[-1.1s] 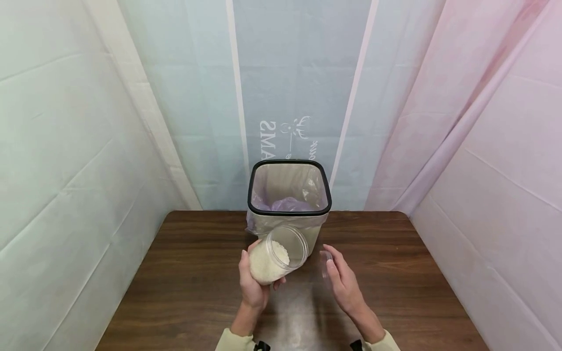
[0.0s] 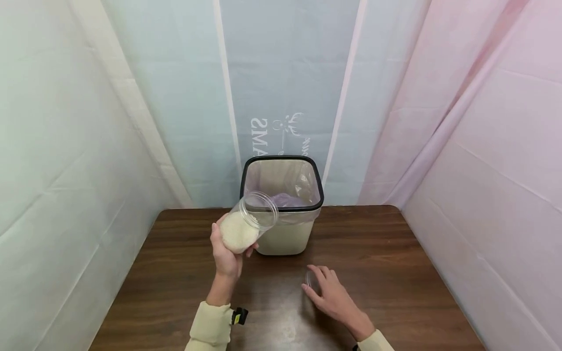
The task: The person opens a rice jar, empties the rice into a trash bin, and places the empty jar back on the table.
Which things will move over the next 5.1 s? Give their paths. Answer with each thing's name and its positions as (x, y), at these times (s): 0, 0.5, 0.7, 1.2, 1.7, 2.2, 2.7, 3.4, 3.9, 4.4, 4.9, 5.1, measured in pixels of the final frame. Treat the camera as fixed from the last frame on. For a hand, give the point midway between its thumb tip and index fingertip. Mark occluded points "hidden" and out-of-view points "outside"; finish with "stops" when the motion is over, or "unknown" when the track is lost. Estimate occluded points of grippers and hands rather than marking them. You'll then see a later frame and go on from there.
clear plastic rice jar: (249, 223) (236, 214) (231, 212) (222, 199) (224, 188) (224, 187) (226, 185) (229, 181) (232, 180) (234, 177) stops
clear round jar lid: (313, 285) (319, 292) (318, 292) (318, 294) stops
left hand: (226, 220) (214, 213) (208, 210) (199, 196) (203, 184) (203, 182) (207, 178) (209, 174) (214, 172) (218, 168) stops
right hand: (309, 279) (311, 291) (311, 293) (310, 295) (312, 296) (312, 294) (318, 276) (315, 281) stops

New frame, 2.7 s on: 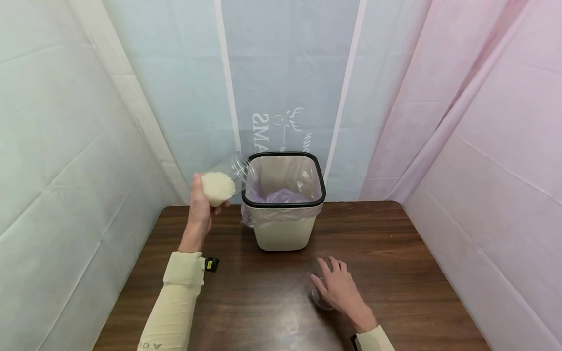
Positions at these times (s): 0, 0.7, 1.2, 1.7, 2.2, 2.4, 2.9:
clear plastic rice jar: (228, 180) (231, 177) (234, 175) (236, 173) (239, 173) stops
left hand: (208, 174) (211, 170) (216, 168) (219, 164) (222, 162) stops

